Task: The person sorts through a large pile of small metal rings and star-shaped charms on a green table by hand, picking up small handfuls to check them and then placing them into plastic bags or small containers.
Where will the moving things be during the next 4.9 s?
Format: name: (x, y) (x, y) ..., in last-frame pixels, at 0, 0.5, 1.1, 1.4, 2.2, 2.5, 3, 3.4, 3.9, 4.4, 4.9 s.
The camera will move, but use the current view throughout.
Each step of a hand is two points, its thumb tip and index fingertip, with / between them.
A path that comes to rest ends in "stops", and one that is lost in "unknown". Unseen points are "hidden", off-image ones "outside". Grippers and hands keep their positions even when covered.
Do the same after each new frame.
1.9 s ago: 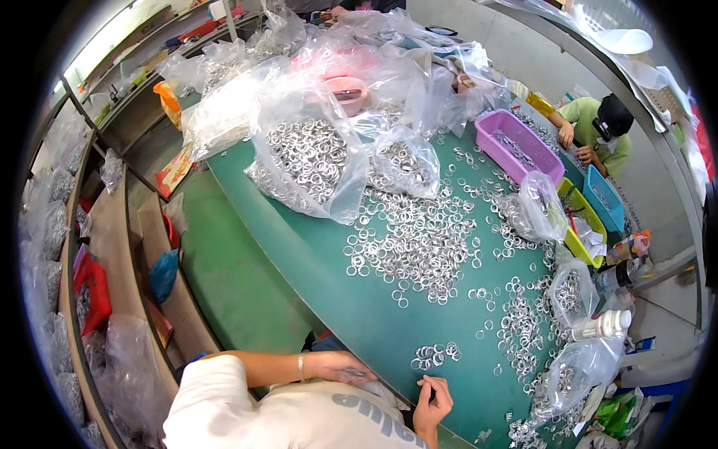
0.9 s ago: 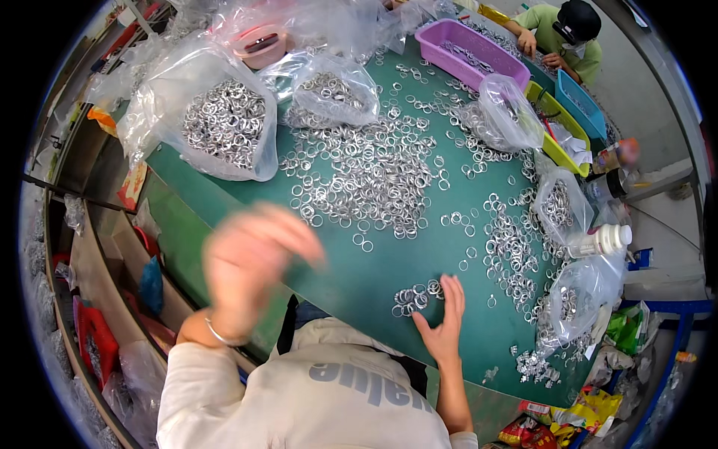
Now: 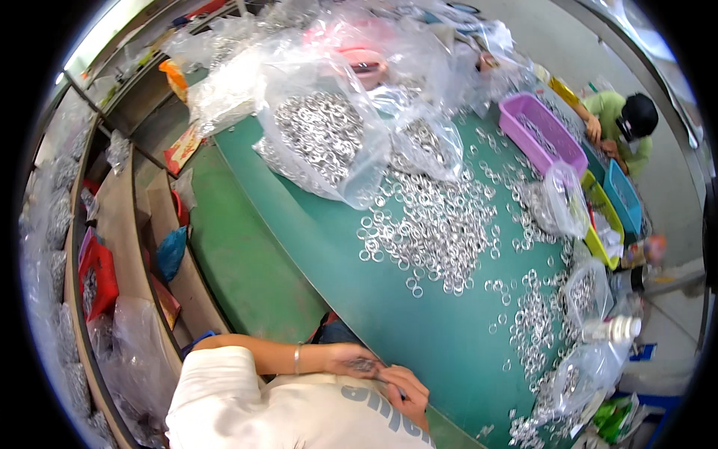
small bunch of silver metal rings: (362, 365) (277, 109) hidden hidden hidden hidden hidden hidden hidden hidden hidden
left hand: (380, 351)/(382, 366) (276, 86)/(291, 90) (412, 261)/(411, 224) (422, 281)/(446, 261) (393, 296)/(404, 267) (429, 314)/(453, 293) (402, 255)/(412, 241) (409, 270)/(414, 262) (409, 358)/(429, 349) (414, 295)/(426, 280) (429, 275)/(431, 269)
right hand: (386, 381)/(383, 374) (411, 367)/(409, 361) (427, 266)/(449, 235) (443, 283)/(450, 270) (412, 311)/(418, 290) (465, 307)/(470, 294) (437, 262)/(441, 257) (426, 347)/(433, 334) (449, 332)/(456, 324) (447, 320)/(454, 316) (475, 308)/(490, 293)

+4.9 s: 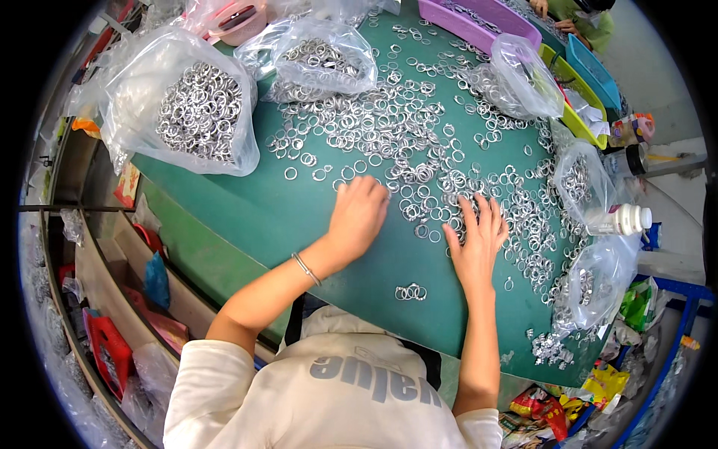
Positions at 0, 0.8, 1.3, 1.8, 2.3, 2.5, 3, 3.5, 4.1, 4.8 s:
left hand: (384, 206)/(384, 198) (398, 233)/(400, 225) (398, 222)/(396, 210) (397, 259)/(405, 246) (405, 258)/(409, 249) (399, 271)/(405, 260) (428, 200)/(428, 193) (398, 273)/(403, 265) (435, 186)/(441, 176) (435, 190)/(434, 185)
right hand: (451, 226)/(464, 205) (450, 246)/(451, 239) (438, 214)/(441, 209) (442, 228)/(448, 223) (435, 268)/(439, 264) (437, 231)/(443, 229) (435, 250)/(441, 247) (448, 220)/(455, 219) (441, 230)/(448, 229) (472, 202)/(479, 205)

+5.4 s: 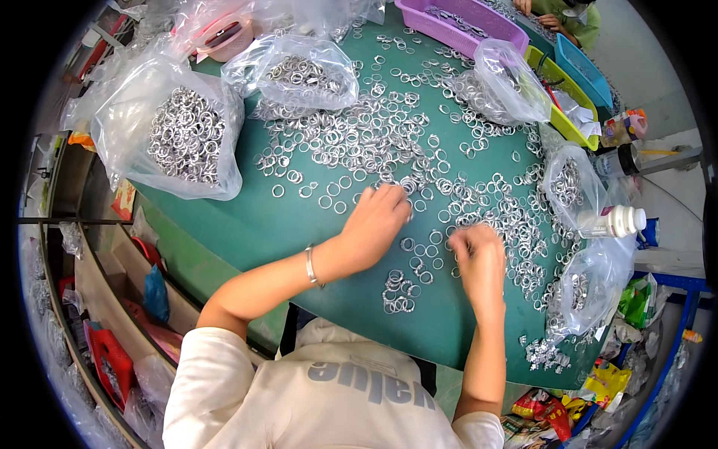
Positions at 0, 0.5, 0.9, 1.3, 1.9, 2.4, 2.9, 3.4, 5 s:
bunch of silver metal rings: (399, 294) (399, 294) (399, 294) (399, 294) (399, 294) (415, 310) (406, 309) stops
left hand: (399, 221)/(401, 217) (390, 279)/(411, 265) (400, 275)/(422, 262) (405, 261)/(414, 257) (385, 242)/(396, 231) (406, 332)/(425, 316) (452, 237)/(466, 222) (430, 207)/(445, 196) (440, 220)/(448, 213)
right hand: (448, 244)/(451, 239) (450, 255)/(453, 256) (432, 283)/(433, 281) (426, 275)/(430, 270) (455, 265)/(463, 255) (469, 276)/(479, 261) (467, 237)/(482, 216) (501, 240)/(506, 235) (449, 280)/(456, 275)

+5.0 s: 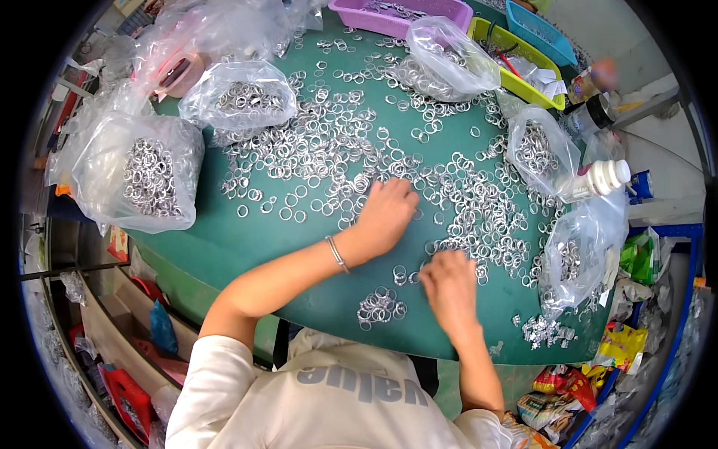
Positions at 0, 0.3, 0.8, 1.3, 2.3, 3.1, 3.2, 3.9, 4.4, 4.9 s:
left hand: (408, 212)/(415, 202) (399, 215)/(414, 205) (429, 206)/(435, 194) (417, 213)/(419, 205) (417, 174)/(419, 170) (391, 270)/(404, 260) (392, 279)/(406, 269) (406, 210)/(405, 203) (409, 258)/(421, 244) (410, 226)/(419, 213)
right hand: (425, 270)/(431, 265) (432, 248)/(439, 238) (434, 237)/(440, 229) (436, 226)/(440, 223) (433, 190)/(437, 187) (433, 249)/(434, 244) (441, 202)/(443, 195) (455, 204)/(459, 197) (440, 242)/(445, 235) (450, 199)/(456, 193)

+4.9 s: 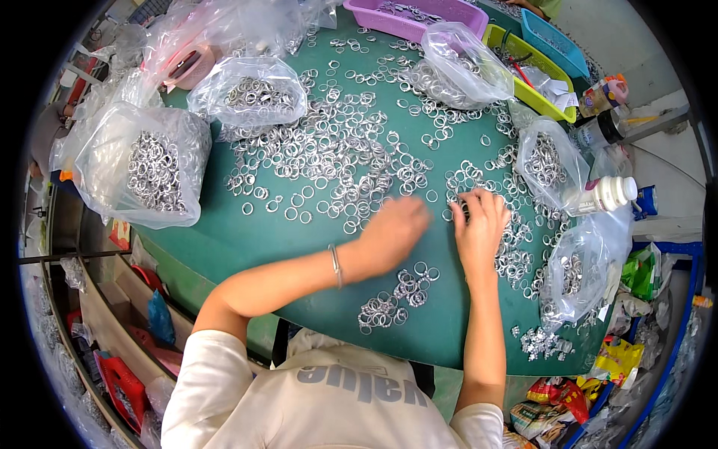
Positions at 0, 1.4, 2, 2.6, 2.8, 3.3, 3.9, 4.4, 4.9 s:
left hand: (416, 232)/(426, 220) (411, 164)/(415, 156) (404, 177)/(404, 171) (404, 178)/(405, 170) (401, 186)/(402, 181) (405, 257)/(420, 242) (396, 278)/(425, 263) (375, 297)/(391, 293) (367, 328)/(386, 347)
right hand: (457, 207)/(463, 201) (434, 175)/(437, 166) (426, 220)/(433, 212) (420, 176)/(423, 168) (449, 191)/(449, 184) (437, 207)/(438, 203) (441, 265)/(440, 253) (427, 299)/(420, 271) (406, 315)/(405, 293)

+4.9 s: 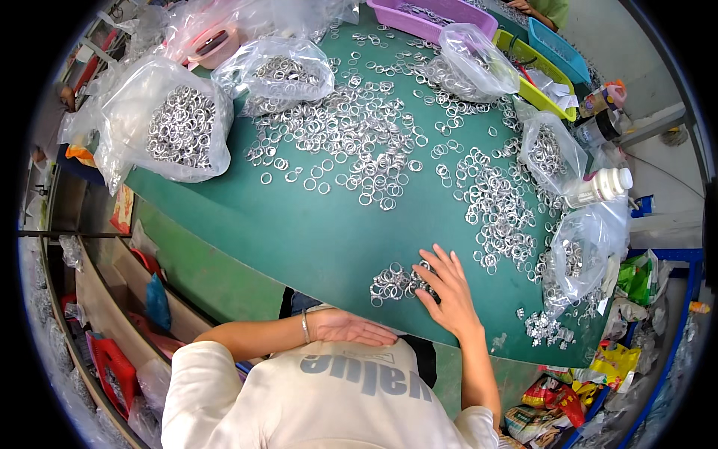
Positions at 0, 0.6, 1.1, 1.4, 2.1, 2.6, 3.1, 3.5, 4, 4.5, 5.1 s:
bunch of silver metal rings: (398, 283) (409, 282) (403, 292) (394, 294) (374, 325) (373, 325) (373, 323) (373, 322) (368, 324) (352, 322) (309, 313)
left hand: (374, 308)/(390, 330) (380, 310)/(393, 328) (396, 303)/(417, 323) (393, 291)/(421, 315) (382, 299)/(396, 313) (380, 298)/(395, 315) (382, 297)/(396, 313) (382, 297)/(395, 314) (372, 289)/(398, 312) (372, 302)/(381, 313) (313, 283)/(327, 282)
right hand: (414, 293)/(414, 270) (440, 238)/(445, 229) (408, 317)/(418, 289) (389, 330)/(401, 304) (370, 345)/(370, 334) (404, 286)/(405, 272) (400, 298)/(403, 296) (425, 254)/(438, 228) (371, 315)/(364, 285) (361, 342)/(356, 336) (367, 302)/(362, 292)

